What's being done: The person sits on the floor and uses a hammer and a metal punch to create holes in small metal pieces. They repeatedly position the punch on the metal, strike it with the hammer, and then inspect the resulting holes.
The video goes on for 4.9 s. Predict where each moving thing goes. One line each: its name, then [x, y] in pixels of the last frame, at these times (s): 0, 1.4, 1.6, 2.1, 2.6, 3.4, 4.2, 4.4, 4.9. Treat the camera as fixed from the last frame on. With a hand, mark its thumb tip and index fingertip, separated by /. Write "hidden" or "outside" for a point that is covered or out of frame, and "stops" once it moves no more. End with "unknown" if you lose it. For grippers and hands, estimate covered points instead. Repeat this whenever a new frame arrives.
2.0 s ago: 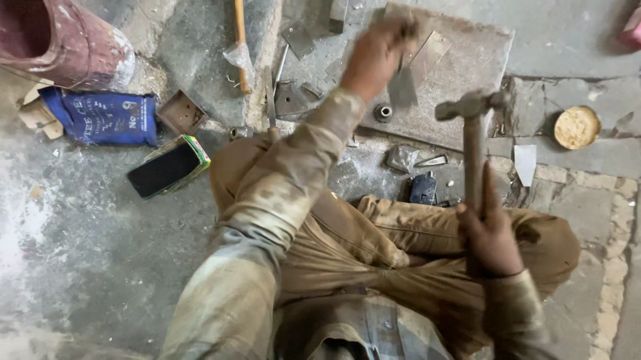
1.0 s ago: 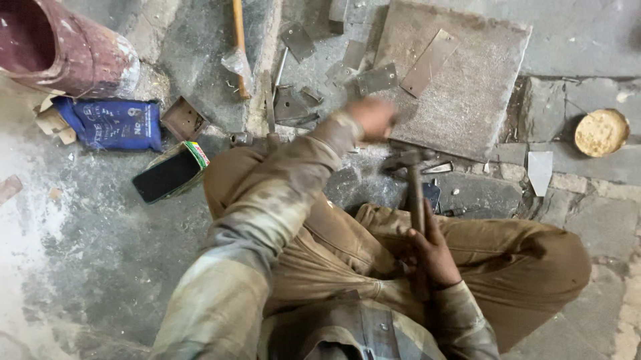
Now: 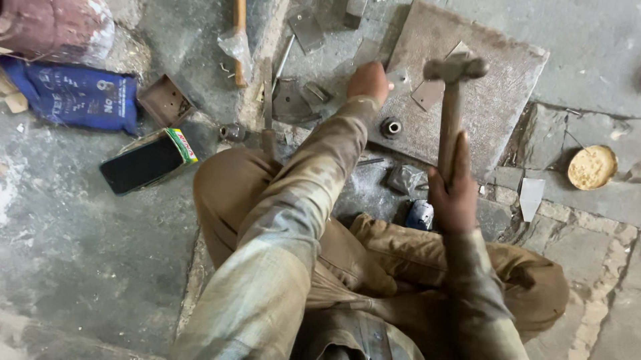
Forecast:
ball-peen hammer with dark handle: [450, 125] [407, 234] [410, 227] [422, 254] [415, 271] [481, 192] [459, 145] stops
small brass lock piece with hole: hidden hidden hidden hidden [421, 19] [430, 107] stops
left hand: [390, 79]/[380, 76] outside [284, 15]/[295, 13] [294, 102]/[294, 95] [419, 29]/[421, 28] [427, 123]/[433, 94] [431, 123]/[431, 95] [430, 123]/[431, 96] [426, 123]/[428, 103]
right hand: [432, 172]/[464, 135] [411, 257]/[412, 232] [421, 252]/[417, 232] [425, 256]/[423, 236] [418, 266]/[414, 241] [462, 224]/[490, 190] [452, 181]/[474, 145] stops

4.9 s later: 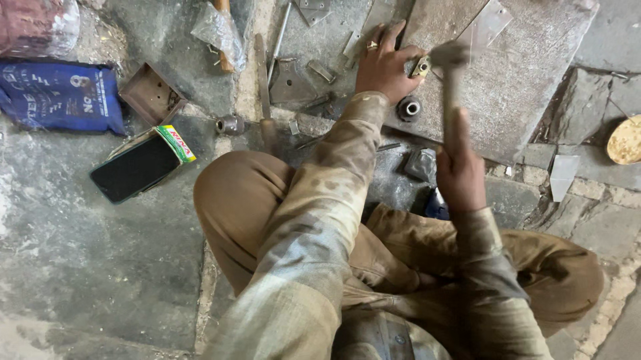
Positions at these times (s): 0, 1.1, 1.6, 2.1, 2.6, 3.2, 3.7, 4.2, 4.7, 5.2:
ball-peen hammer with dark handle: [454, 108] [442, 110] [450, 106] [445, 106] [460, 190] [406, 279] stops
small brass lock piece with hole: [422, 67] [418, 70] [420, 66] [421, 53] [422, 39] [431, 124] [438, 196] [467, 204] [448, 241] [452, 252]
left hand: [420, 81]/[423, 57] [423, 78]/[425, 55] [421, 81]/[421, 58] [422, 79]/[424, 54] [426, 46]/[426, 23] [469, 115]/[435, 90] [439, 203]/[450, 181] [458, 214]/[475, 189] [447, 252]/[464, 234] [445, 270]/[465, 248]
right hand: [446, 149]/[471, 108] [442, 150]/[463, 110] [438, 149]/[462, 110] [439, 146]/[462, 108] [447, 220]/[466, 181] [586, 241]/[580, 216] [590, 174]/[605, 147] [595, 173]/[607, 145] [602, 171]/[608, 143] [605, 174]/[615, 149]

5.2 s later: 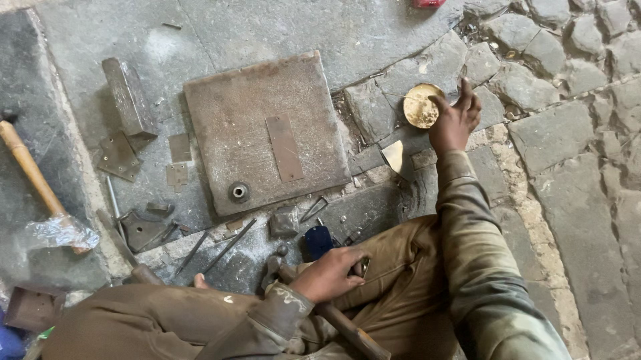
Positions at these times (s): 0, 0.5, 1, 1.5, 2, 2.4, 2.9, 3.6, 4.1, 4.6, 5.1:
small brass lock piece with hole: [363, 265] [361, 265] [347, 245] outside outside [285, 359] outside outside outside outside outside
left hand: [367, 285]/[370, 254] [367, 285]/[371, 255] [341, 253]/[354, 235] [264, 351]/[297, 348] [256, 354]/[291, 351] [256, 352]/[297, 342] outside/[280, 321] outside/[269, 332] outside/[279, 332] outside/[291, 329] outside/[298, 326]
right hand: [443, 118]/[428, 100] [439, 115]/[425, 100] [422, 163]/[412, 139] outside outside outside outside [340, 359]/[294, 354] outside outside [339, 350]/outside

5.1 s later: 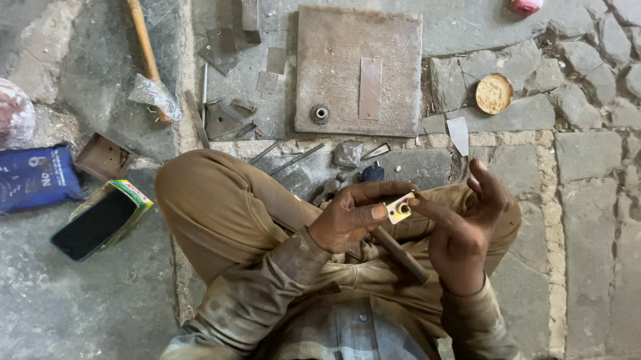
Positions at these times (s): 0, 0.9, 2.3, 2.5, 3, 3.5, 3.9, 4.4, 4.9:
small brass lock piece with hole: [401, 208] [392, 176] [353, 117] [351, 118] [352, 116] [352, 113] [357, 109] [430, 92] [529, 137]
long rectangular metal plate: [371, 88] [371, 88] [371, 88] [371, 88] [371, 88] [371, 88] [371, 88] [371, 88] [449, 115]
left hand: [383, 209]/[407, 188] [382, 179]/[387, 166] [345, 132]/[345, 113] [344, 132]/[344, 113] [340, 126]/[343, 114] [337, 114]/[339, 117] [341, 107]/[344, 111] [360, 102]/[342, 97] [398, 149]/[391, 144]
right hand: [443, 204]/[413, 204] [411, 178]/[434, 151] [358, 124]/[370, 90] [356, 124]/[369, 89] [356, 121]/[368, 84] [359, 113]/[364, 71] [364, 108]/[368, 68] [431, 107]/[479, 81] [515, 152]/[568, 162]

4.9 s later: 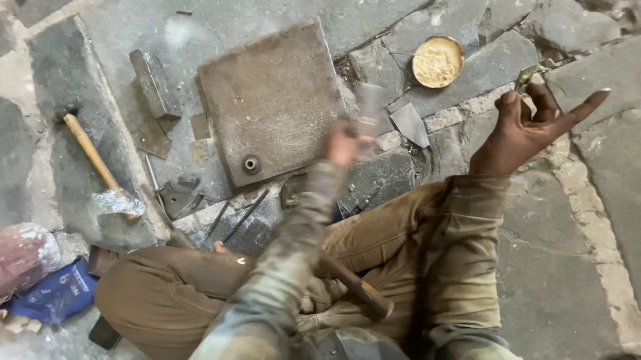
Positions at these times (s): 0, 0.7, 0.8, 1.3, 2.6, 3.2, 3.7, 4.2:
small brass lock piece with hole: [524, 79] [438, 110] [427, 114] [376, 132] [268, 163] [257, 187] [263, 214] [253, 222]
long rectangular metal plate: [367, 112] [417, 179] stops
tapered shiny metal plate: [410, 124] [344, 123] [334, 123] [286, 123] [251, 127] stops
left hand: [368, 136]/[362, 130] [443, 132]/[457, 118] [445, 131]/[450, 122] [305, 157]/[298, 128] [276, 177]/[264, 151] [242, 194]/[264, 171] [239, 213]/[271, 200] [230, 220]/[264, 207]
right hand: [507, 106]/[596, 100] [498, 113]/[487, 115] [495, 115]/[481, 114] [379, 142]/[398, 114] [446, 73]/[430, 46] [373, 127]/[351, 101] [281, 236]/[243, 225] [284, 239]/[249, 227]

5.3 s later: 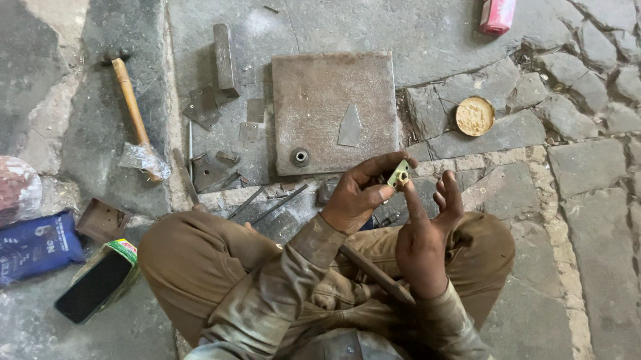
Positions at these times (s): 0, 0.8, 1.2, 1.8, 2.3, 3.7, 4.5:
small brass lock piece with hole: [400, 175] [399, 181] [399, 183] [401, 169] [363, 151] [349, 164] [348, 161]
left hand: [388, 190]/[403, 155] [384, 190]/[405, 162] [385, 191]/[405, 165] [385, 172]/[391, 156] [353, 158]/[357, 139] [340, 167]/[342, 157] [337, 164]/[341, 155]
right hand: [418, 225]/[404, 184] [437, 207]/[413, 182] [443, 204]/[412, 178] [417, 170]/[445, 144] [374, 147]/[387, 124] [353, 171]/[361, 138] [353, 164]/[362, 127]

